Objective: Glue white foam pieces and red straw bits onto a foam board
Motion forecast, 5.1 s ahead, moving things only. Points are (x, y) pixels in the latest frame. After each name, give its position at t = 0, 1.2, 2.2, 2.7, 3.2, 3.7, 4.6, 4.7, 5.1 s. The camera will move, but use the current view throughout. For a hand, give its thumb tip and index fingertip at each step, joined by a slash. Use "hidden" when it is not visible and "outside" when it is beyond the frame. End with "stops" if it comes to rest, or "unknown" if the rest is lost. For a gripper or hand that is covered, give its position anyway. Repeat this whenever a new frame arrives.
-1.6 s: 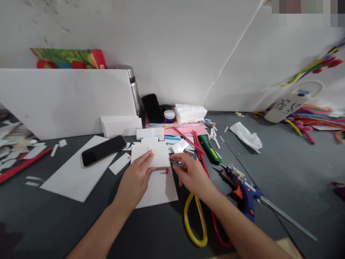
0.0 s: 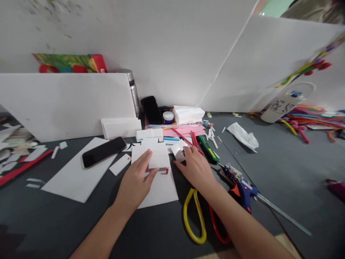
white foam rectangle: (178, 153) (169, 183) (145, 180) (142, 179) (149, 172) (152, 169) (156, 172) stops
blue hot glue gun: (241, 187) (241, 187) (241, 187) (244, 188) (242, 172) (203, 155) (196, 165) stops
left hand: (157, 169)/(153, 151) (141, 162)/(146, 154) (157, 168)/(151, 173) (138, 158)/(154, 178) (145, 156)/(164, 162) (149, 162)/(162, 162) (152, 167)/(165, 167) stops
right hand: (179, 160)/(182, 152) (182, 193)/(178, 187) (205, 207)/(211, 206) (242, 198)/(253, 213) (235, 187)/(222, 179) (200, 172)/(188, 168) (190, 178)/(191, 194) stops

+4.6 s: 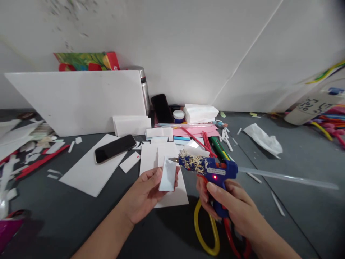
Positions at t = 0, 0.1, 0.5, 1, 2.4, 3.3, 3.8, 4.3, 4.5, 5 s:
white foam rectangle: (168, 175) (168, 175) (169, 176) (169, 176) (159, 165) (154, 160) (168, 174) (170, 176) (168, 174) (165, 170)
blue hot glue gun: (213, 170) (214, 171) (214, 170) (214, 171) (204, 181) (204, 181) (217, 173) (216, 173) (214, 175) (211, 178)
left hand: (163, 168)/(176, 169) (163, 168)/(176, 169) (164, 169)/(176, 170) (164, 169)/(176, 169) (155, 163)/(163, 155) (151, 157)/(158, 150) (165, 171)/(174, 166) (165, 173)/(175, 168) (164, 172)/(173, 168) (161, 168)/(169, 163)
right hand: (204, 183)/(204, 201) (204, 183)/(205, 201) (204, 184)/(206, 200) (204, 183)/(207, 202) (198, 194)/(209, 218) (199, 193)/(205, 212) (206, 185)/(208, 201) (204, 185)/(211, 205) (203, 186)/(210, 206) (203, 189)/(205, 203)

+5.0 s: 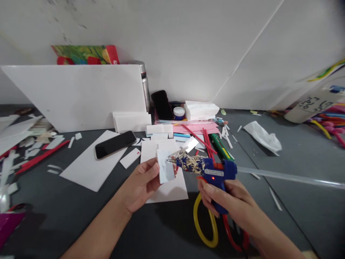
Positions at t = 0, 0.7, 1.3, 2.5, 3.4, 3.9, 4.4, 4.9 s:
white foam rectangle: (165, 165) (164, 162) (163, 161) (165, 163) (166, 167) (158, 161) (138, 151) (121, 193)
blue hot glue gun: (212, 172) (211, 177) (213, 182) (307, 204) (265, 186) stops
white foam board with steps: (167, 187) (167, 187) (167, 187) (167, 187) (167, 187) (167, 187) (167, 187) (181, 185)
small thick white foam piece: hidden (180, 154) (179, 160) (251, 171) (240, 171) stops
left hand: (162, 163)/(170, 159) (159, 158)/(166, 152) (158, 158)/(165, 152) (159, 161)/(166, 153) (161, 164)/(172, 160) (163, 167)/(164, 154) (137, 148)/(139, 150) (112, 186)/(123, 178)
right hand: (203, 184)/(205, 198) (202, 190)/(206, 202) (206, 196)/(209, 203) (306, 203)/(306, 229) unknown

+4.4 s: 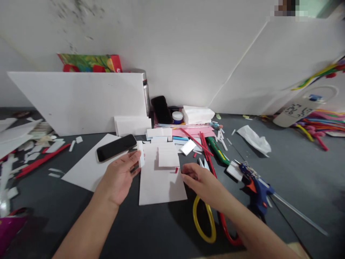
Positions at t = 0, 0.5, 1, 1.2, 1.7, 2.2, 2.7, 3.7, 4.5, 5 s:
white foam rectangle: (141, 154) (127, 193) (113, 173) (119, 172) (143, 172) (142, 187) (139, 149) (139, 155) (139, 156) (158, 173)
white foam board with steps: (162, 175) (181, 184) (169, 182) (169, 182) (168, 180) (169, 191) stops
left hand: (141, 151)/(141, 153) (120, 186)/(128, 179) (109, 171)/(116, 154) (117, 170)/(122, 157) (142, 168)/(145, 168) (141, 183)/(144, 179) (142, 148)/(142, 148) (141, 153)/(142, 150) (141, 155)/(140, 151) (159, 178)/(160, 167)
right hand: (183, 174)/(181, 171) (191, 164)/(181, 162) (157, 155)/(150, 163) (160, 150)/(149, 156) (178, 229)/(173, 176) (183, 231)/(175, 190) (166, 169)/(159, 170) (155, 171)/(152, 172) (156, 173)/(153, 172) (177, 159)/(173, 156)

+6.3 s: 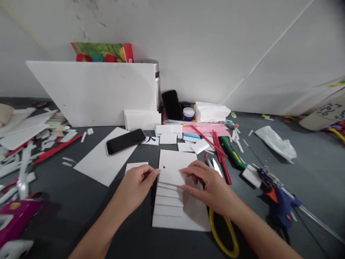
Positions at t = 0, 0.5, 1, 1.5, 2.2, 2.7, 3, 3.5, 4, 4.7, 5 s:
left hand: (160, 169)/(154, 184) (161, 170)/(155, 185) (162, 170)/(156, 184) (162, 170)/(156, 184) (163, 172)/(160, 182) (164, 171)/(159, 182) (163, 170)/(160, 182) (165, 173)/(163, 178) (164, 171)/(162, 179) (163, 167)/(165, 164) (164, 167)/(166, 166)

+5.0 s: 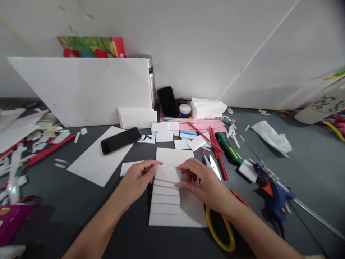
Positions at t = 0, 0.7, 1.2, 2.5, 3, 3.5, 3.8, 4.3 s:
left hand: (160, 165)/(163, 164) (160, 164)/(162, 166) (160, 164)/(162, 168) (158, 164)/(153, 179) (158, 164)/(154, 178) (159, 169)/(160, 173) (159, 168)/(161, 173) (159, 168)/(157, 176)
right hand: (179, 183)/(176, 171) (179, 183)/(177, 171) (178, 182)/(177, 172) (179, 182)/(176, 172) (178, 183)/(175, 173) (179, 183)/(177, 173) (178, 183)/(177, 173) (208, 188)/(210, 181)

